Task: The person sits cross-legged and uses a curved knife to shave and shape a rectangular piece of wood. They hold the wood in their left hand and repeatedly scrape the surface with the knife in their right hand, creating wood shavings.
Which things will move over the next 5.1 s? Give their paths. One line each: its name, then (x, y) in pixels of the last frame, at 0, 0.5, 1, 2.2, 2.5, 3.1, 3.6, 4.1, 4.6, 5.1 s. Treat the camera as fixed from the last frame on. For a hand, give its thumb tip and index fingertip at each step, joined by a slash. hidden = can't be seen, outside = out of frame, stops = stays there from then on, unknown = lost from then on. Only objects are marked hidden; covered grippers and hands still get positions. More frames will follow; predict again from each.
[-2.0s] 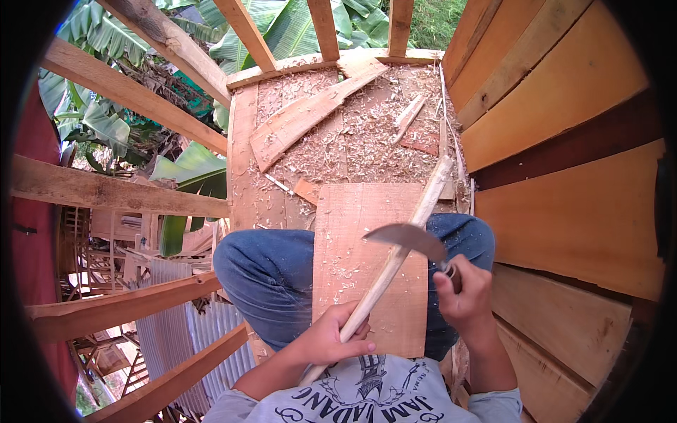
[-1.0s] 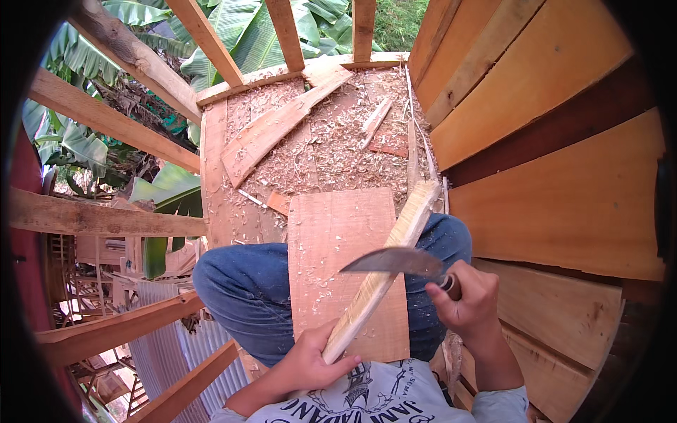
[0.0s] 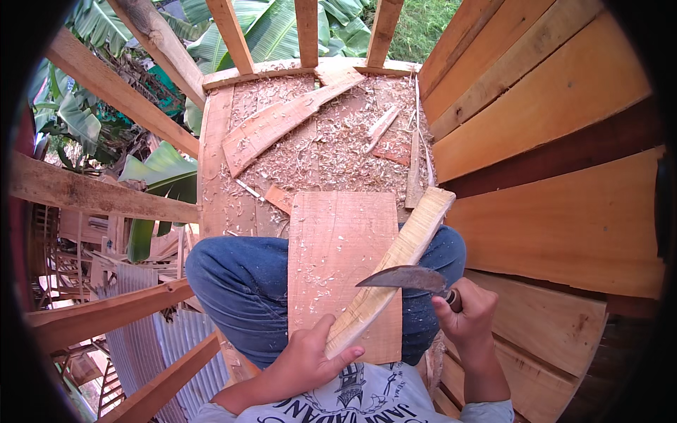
long pale piece of wood: (389, 277) (393, 281) (387, 279) (381, 280) (379, 274) (365, 277) (371, 283) (378, 284) (377, 279) (379, 286)
curved knife with wooden handle: (419, 278) (428, 265) (445, 229) (398, 275) (440, 220) (424, 220) (389, 273) (440, 240) (447, 228) (397, 285)
left hand: (362, 350)/(336, 337) (360, 354)/(334, 340) (357, 350)/(337, 335) (351, 338)/(349, 322) (350, 339)/(350, 320) (333, 328)/(332, 342) (339, 338)/(332, 349) (346, 345)/(342, 343) (338, 342)/(336, 348) (349, 348)/(347, 336)
right hand: (429, 295)/(457, 302) (437, 283)/(463, 294) (443, 261)/(468, 275) (426, 260)/(450, 271) (440, 240)/(460, 258) (443, 286)/(440, 279) (415, 317)/(414, 304) (461, 291)/(449, 299) (444, 281)/(447, 274) (448, 305)/(437, 307)

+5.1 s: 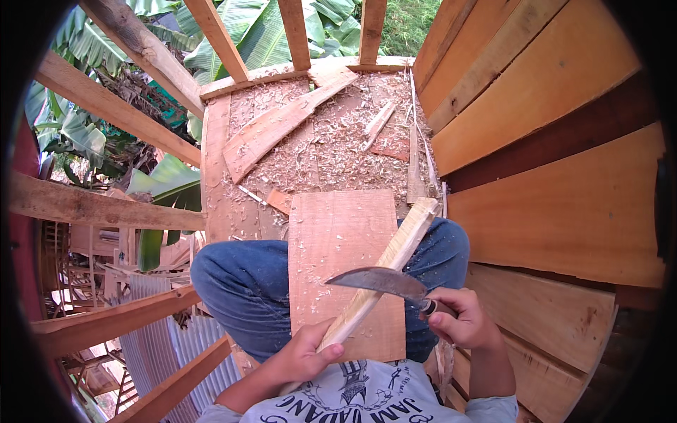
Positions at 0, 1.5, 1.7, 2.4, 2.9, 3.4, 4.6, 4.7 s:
long pale piece of wood: (378, 283) (374, 273) (373, 266) (371, 267) (372, 270) (375, 269) (366, 268) (365, 272)
curved knife with wooden handle: (395, 282) (385, 296) (393, 285) (402, 271) (393, 282) (402, 271) (395, 262) (391, 274)
left hand: (346, 346)/(348, 335) (344, 336)/(350, 320) (348, 333)/(348, 312) (347, 334)/(347, 315) (345, 337)/(346, 316) (346, 338)/(349, 315) (345, 330)/(347, 318) (345, 333)/(344, 323)
right hand: (446, 302)/(437, 304) (404, 310)/(417, 308) (404, 305)/(418, 303) (410, 289)/(424, 288) (397, 304)/(412, 302) (397, 305)/(414, 303) (406, 289)/(420, 288) (400, 298)/(414, 297)

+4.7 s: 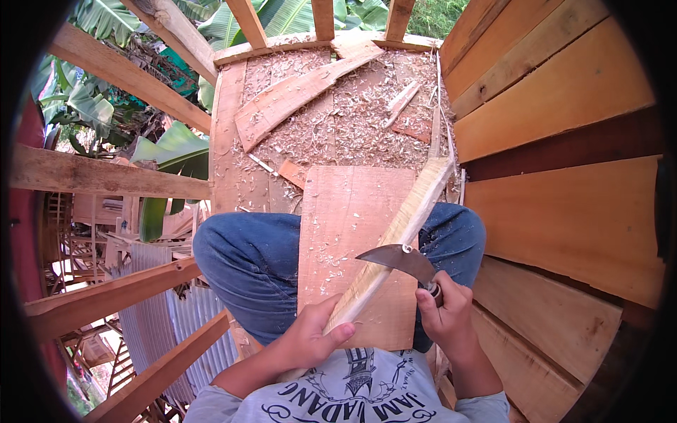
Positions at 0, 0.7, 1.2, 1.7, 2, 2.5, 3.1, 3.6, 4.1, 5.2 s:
long pale piece of wood: (383, 257) (382, 253) (385, 253) (388, 259) stops
curved knife with wooden handle: (408, 261) (401, 263) (415, 249) (415, 261) (419, 261) (417, 260) (409, 269) (419, 266) (419, 267) (417, 261)
left hand: (358, 322)/(355, 310) (355, 321)/(358, 307) (357, 325)/(357, 308) (355, 329)/(356, 313) (360, 330)/(361, 313) (358, 331)/(362, 315) (349, 329)/(348, 332) stops
right hand: (417, 288)/(430, 288) (403, 293)/(419, 292) (420, 277)/(436, 276) (419, 282)/(438, 280) (419, 283)/(439, 284) (414, 294)/(429, 294) (418, 318)/(419, 304) (437, 319)/(427, 319) (424, 317)/(425, 312) (432, 311)/(428, 310)

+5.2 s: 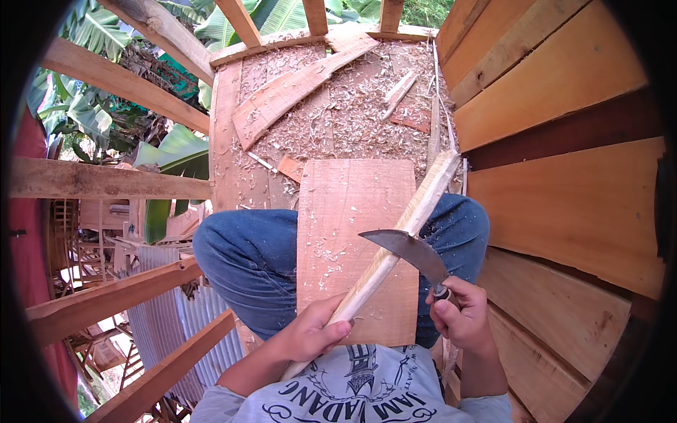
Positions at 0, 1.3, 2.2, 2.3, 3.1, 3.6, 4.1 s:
long pale piece of wood: (391, 251) (396, 259) (399, 263) (400, 262) (398, 261) (403, 268) (403, 267)
curved knife with wooden handle: (418, 253) (390, 297) (479, 226) (450, 256) (433, 257) (436, 264) (437, 261)
left hand: (350, 323)/(350, 325) (353, 329)/(361, 323) (355, 330)/(361, 325) (357, 332)/(365, 322) (357, 333)/(368, 308) stops
right hand: (434, 305)/(430, 304) (427, 326)/(424, 324) (458, 290)/(456, 290) (448, 311)/(447, 309) (447, 300)/(447, 301) (439, 316)/(436, 316) (446, 304)/(445, 304)

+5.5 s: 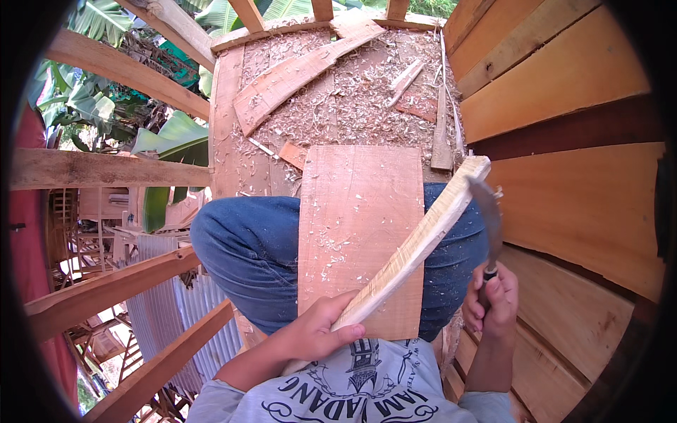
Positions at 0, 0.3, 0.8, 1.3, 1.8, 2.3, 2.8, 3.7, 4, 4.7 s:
long pale piece of wood: (408, 258) (408, 259) (392, 245) (409, 230) (423, 229) (435, 251) (396, 238) (418, 243) (416, 243) (410, 241)
curved knife with wooden handle: (491, 220) (494, 225) (461, 224) (466, 245) (441, 256) (485, 234) (558, 186) (457, 226) (461, 220) (421, 266)
left hand: (367, 330)/(377, 298) (366, 330)/(376, 298) (364, 306)/(375, 293) (387, 308)/(384, 269) (379, 328)/(361, 288) (386, 343)/(375, 309) (360, 331)/(363, 300) (373, 329)/(374, 301) (377, 326)/(377, 305) (369, 326)/(369, 302)
right hand: (468, 300)/(454, 307) (480, 292)/(466, 299) (454, 289)/(451, 280) (437, 288)/(430, 279) (439, 275)/(449, 269) (481, 250)/(493, 247) (545, 203)/(531, 234) (452, 240)/(472, 244) (458, 233)/(479, 234) (477, 222)/(487, 239)

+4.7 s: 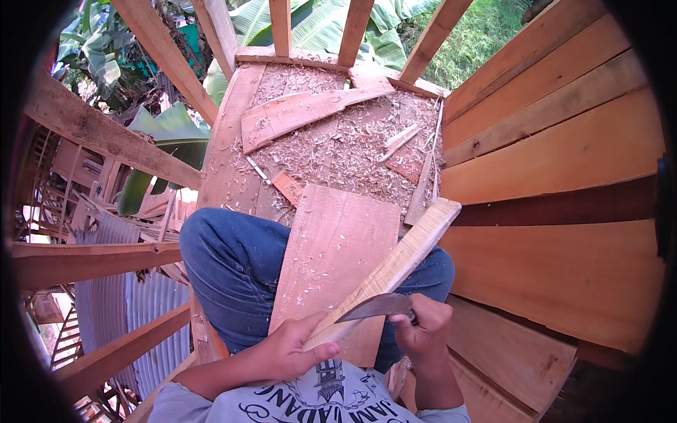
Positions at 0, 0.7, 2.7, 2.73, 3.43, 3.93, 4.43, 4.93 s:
long pale piece of wood: (381, 282) (371, 283) (384, 292) (382, 293) (373, 286) (372, 285) (372, 284) (366, 280)
curved knife with wooden handle: (385, 305) (477, 264) (374, 315) (374, 314) (363, 314) (365, 310) (377, 293) (404, 257)
left hand: (340, 347)/(337, 329) (336, 348)/(331, 331) (339, 351)/(336, 333) (338, 350)/(335, 333) (336, 343)/(335, 324) (336, 342)/(334, 323) (336, 338)/(335, 324) (329, 334)/(331, 319)
right hand: (438, 274)/(443, 289) (481, 268)/(472, 287) (403, 296)/(412, 302) (400, 297)/(410, 301) (381, 306)/(403, 312) (381, 300)/(398, 303) (382, 292)/(397, 294) (385, 280)/(400, 288)

